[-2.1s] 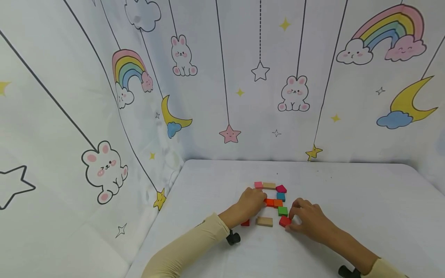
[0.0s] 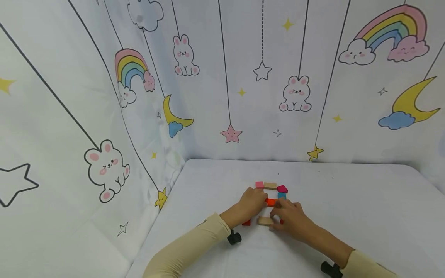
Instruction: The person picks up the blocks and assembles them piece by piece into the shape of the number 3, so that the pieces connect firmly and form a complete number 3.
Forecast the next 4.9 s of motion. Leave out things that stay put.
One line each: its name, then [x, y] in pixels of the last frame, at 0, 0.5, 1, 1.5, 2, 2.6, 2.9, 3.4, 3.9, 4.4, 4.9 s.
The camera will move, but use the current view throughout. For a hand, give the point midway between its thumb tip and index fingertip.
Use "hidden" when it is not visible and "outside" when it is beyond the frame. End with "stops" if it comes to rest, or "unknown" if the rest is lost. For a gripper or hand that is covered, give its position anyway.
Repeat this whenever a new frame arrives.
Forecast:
right hand: [272, 226] [271, 226] [275, 227] [277, 228] [278, 228] [278, 229] [278, 228] [266, 224] [254, 224] [249, 225] [251, 226]

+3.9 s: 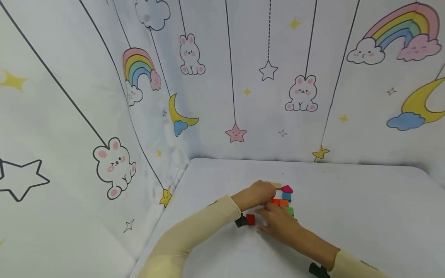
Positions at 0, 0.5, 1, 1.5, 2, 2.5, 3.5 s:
red square block: [251, 220] [251, 221] [251, 220] [252, 220] [256, 219] [258, 220] [263, 220]
right hand: [259, 224] [253, 225] [256, 226] [258, 226] [261, 225] [262, 225] [268, 227]

